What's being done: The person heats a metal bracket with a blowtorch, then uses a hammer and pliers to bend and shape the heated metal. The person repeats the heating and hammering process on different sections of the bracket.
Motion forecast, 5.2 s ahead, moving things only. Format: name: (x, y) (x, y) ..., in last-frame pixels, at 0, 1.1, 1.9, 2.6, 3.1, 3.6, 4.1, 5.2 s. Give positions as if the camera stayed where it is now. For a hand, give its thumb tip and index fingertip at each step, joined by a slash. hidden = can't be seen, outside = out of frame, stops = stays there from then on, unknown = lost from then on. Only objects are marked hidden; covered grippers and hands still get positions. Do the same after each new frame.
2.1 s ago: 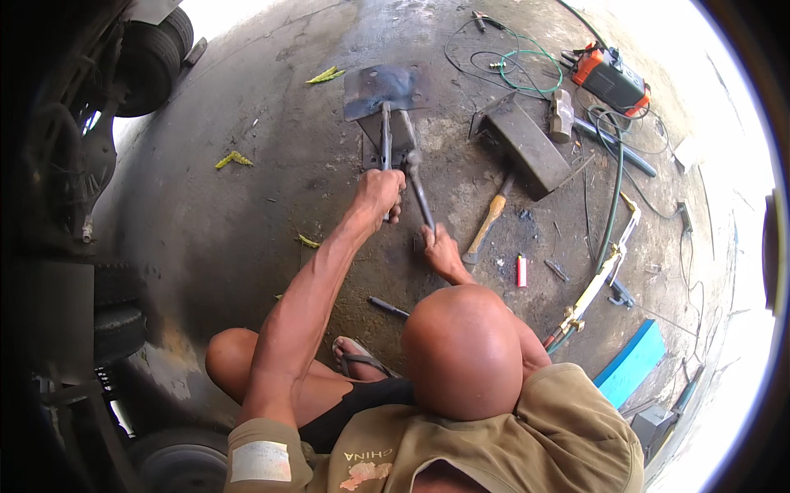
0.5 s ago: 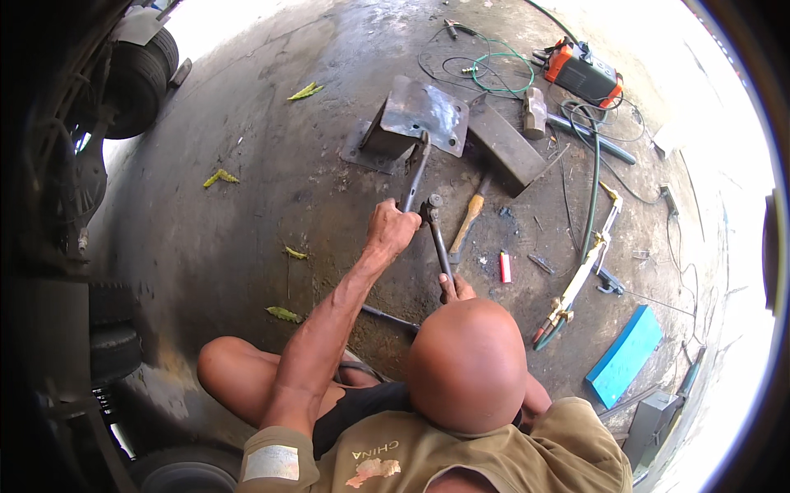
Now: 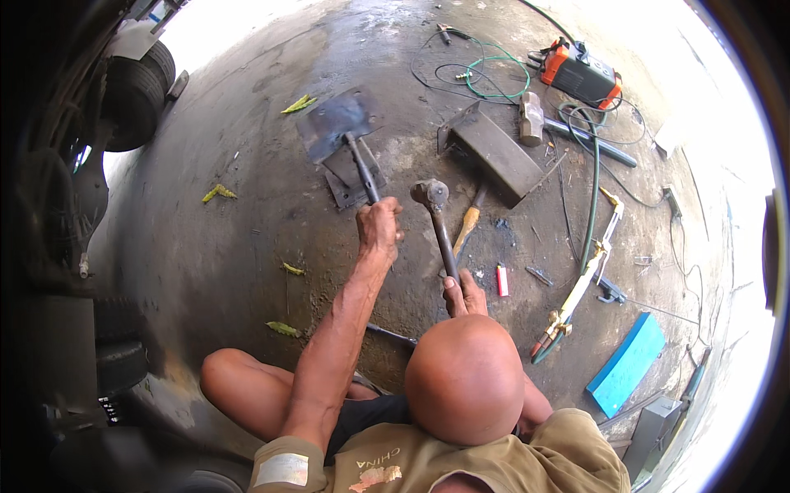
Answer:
locking pliers: (365, 176) (409, 150) (412, 148) (415, 149) (405, 166) (355, 205) (351, 209) (337, 210)
metal-handled hammer: (441, 230) (413, 265) (425, 273) (425, 273) (425, 273) (425, 273) hidden (399, 276)
left hand: (393, 205)/(388, 209) (450, 163)/(449, 180) (432, 173)/(437, 163) (428, 173)/(445, 169) (417, 189)/(430, 203) (382, 231)/(374, 217) (369, 230)/(363, 214) (355, 225)/(357, 232)
right hand: (445, 280)/(449, 285) (440, 288)/(443, 280) (444, 193)/(458, 167) (442, 198)/(457, 180) (418, 202)/(439, 197) (371, 253)/(382, 246) (357, 260)/(368, 241) (421, 295)/(420, 286)

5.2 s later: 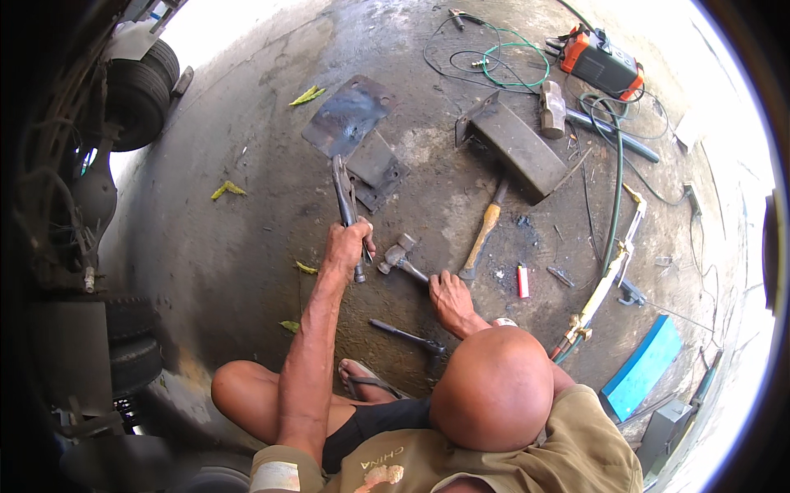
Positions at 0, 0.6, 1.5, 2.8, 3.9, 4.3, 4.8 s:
steel bracket with end plates: (359, 141) (357, 138) (360, 144) (384, 157) (388, 153) (399, 148) (379, 151)
locking pliers: (348, 210) (356, 203) (366, 204) (377, 215) (411, 204) (430, 195) (399, 202)
metal-handled hammer: (415, 272) (468, 163) (599, 88) (439, 210) (465, 199) (495, 267) (474, 256)
left hand: (367, 225)/(370, 232) (375, 221)/(373, 234) (384, 223)/(381, 234) (391, 243)/(391, 252) (427, 227)/(427, 230) (444, 217)/(439, 221) (424, 222)/(422, 238)
right hand: (437, 293)/(437, 284) (456, 214)/(462, 220) (524, 219)/(476, 193) (437, 234)/(444, 257) (458, 225)/(465, 250) (474, 275)/(490, 293) (466, 283)/(482, 297)

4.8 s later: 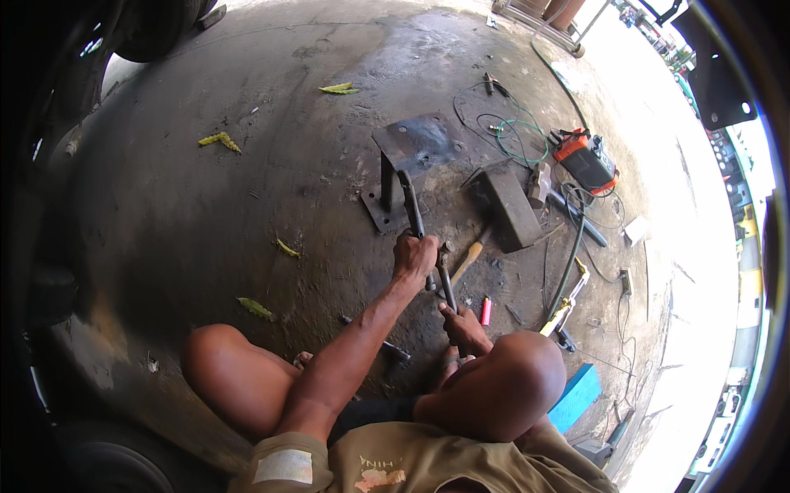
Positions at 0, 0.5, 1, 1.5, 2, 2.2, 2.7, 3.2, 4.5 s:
steel bracket with end plates: (402, 166) (385, 155) (345, 152) (312, 167) stops
locking pliers: (413, 216) (362, 195) (297, 191) (273, 216) (272, 223) (274, 221) (304, 249) (332, 251) (392, 241)
metal-handled hammer: (446, 283) (449, 289) (448, 285) (451, 286) (448, 287) (447, 286) (400, 271) (386, 279) (406, 298)
left hand: (429, 240)/(424, 252) (381, 206)/(378, 211) (304, 191)/(313, 193) (270, 210)/(282, 208) (267, 223)/(290, 221) (267, 222)/(292, 218) (305, 260)/(319, 262) (345, 269)/(338, 265) (412, 254)/(406, 246)
right hand: (440, 303)/(450, 319) (442, 305)/(444, 323) (442, 304)/(443, 320) (445, 306)/(447, 321) (442, 310)/(443, 325) (440, 311)/(442, 325) (413, 315)/(414, 289) (408, 330)/(405, 309) (438, 297)/(429, 295)

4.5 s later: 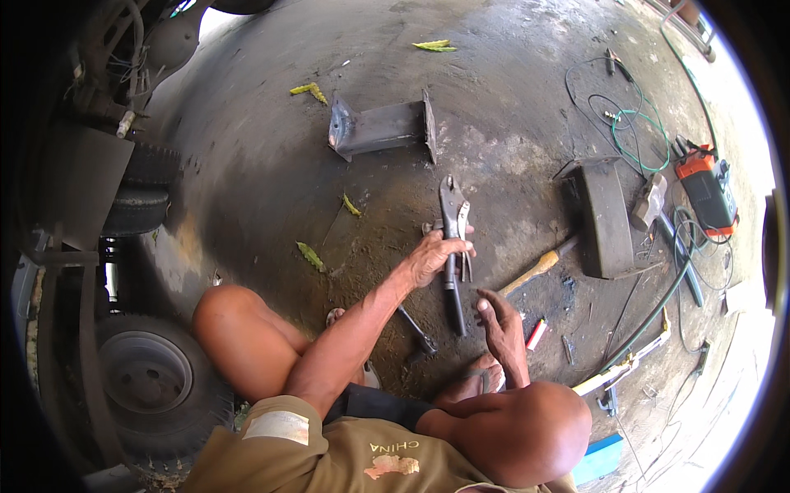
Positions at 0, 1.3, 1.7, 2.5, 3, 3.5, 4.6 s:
steel bracket with end plates: (384, 128) (384, 128) (396, 113) (455, 98) (449, 112) stops
locking pliers: (454, 222) (420, 174) (438, 178) (465, 196) (471, 196) (476, 200) (497, 246)
left hand: (468, 243)/(472, 231) (459, 177)/(471, 175) (481, 189)/(484, 195) (485, 219)/(482, 226) (487, 218)/(485, 228) (498, 221)/(497, 226) (511, 256)/(490, 249)
right hand: (482, 300)/(479, 293) (468, 193)/(478, 217) (493, 201)/(474, 228) (491, 225)/(464, 256) (486, 228)/(470, 248) (486, 238)/(487, 243) (575, 378)/(596, 387)

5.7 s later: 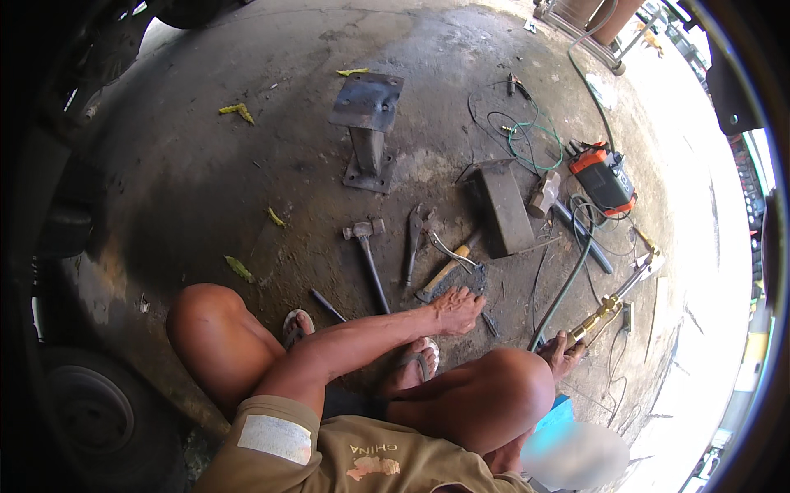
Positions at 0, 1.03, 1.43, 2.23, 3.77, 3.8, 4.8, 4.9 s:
brass cutting torch: (605, 308) (558, 129) (555, 135) (583, 163) (505, 113) stops
red lighter: hidden (465, 178) (445, 161) (493, 251) (435, 3) (437, 1) hidden hidden
left hand: (474, 318)/(473, 304) (487, 188)/(478, 184) (456, 167)/(454, 167) (501, 274)/(502, 256) (436, 13)/(432, 24) (439, 14)/(434, 24) outside/(433, 14) outside/(433, 14)
right hand: (564, 331)/(572, 334) (583, 105)/(532, 128) (589, 132)/(522, 146) (617, 181)/(565, 173) (539, 163)/(473, 181) (538, 162)/(472, 181) (540, 150)/(473, 171) (540, 149)/(474, 172)

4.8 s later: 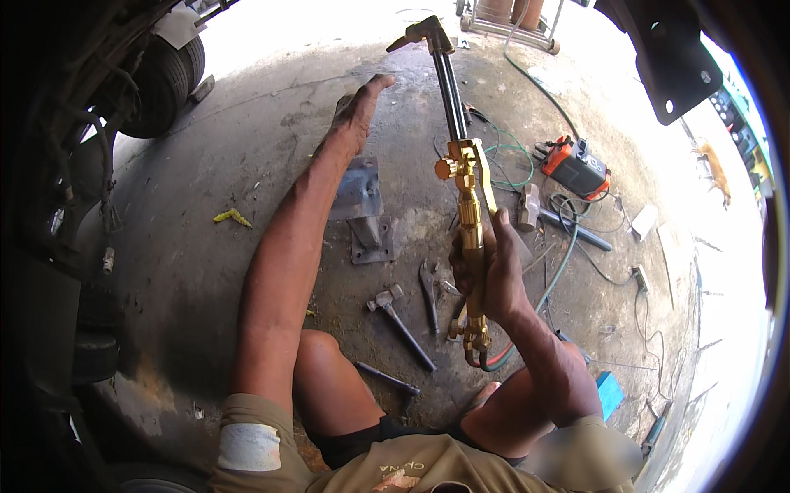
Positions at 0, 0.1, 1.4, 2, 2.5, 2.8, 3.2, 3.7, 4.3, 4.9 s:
brass cutting torch: (467, 191) (468, 191) (422, 173) (419, 198) (430, 213) (428, 222) (427, 230) (443, 235) stops
red lighter: hidden hidden (377, 136) (358, 166) (367, 178) (366, 187) (373, 201) (436, 306) (453, 326) (429, 294)
left hand: (390, 72)/(374, 91) (394, 74)/(373, 91) (395, 117)/(387, 142) (372, 155)/(365, 177) (386, 170)/(383, 194) (386, 181)/(386, 205) (390, 190)/(391, 222) (454, 303)/(464, 315) (475, 321)/(485, 326) (444, 280)/(451, 286)
right hand: (504, 208)/(457, 244) (505, 208)/(458, 244) (448, 165)/(417, 215) (435, 193)/(412, 241) (446, 208)/(434, 259) (444, 214)/(433, 265) (446, 223)/(437, 271) (458, 222)/(448, 266) (457, 227)/(451, 269) (459, 236)/(459, 263)

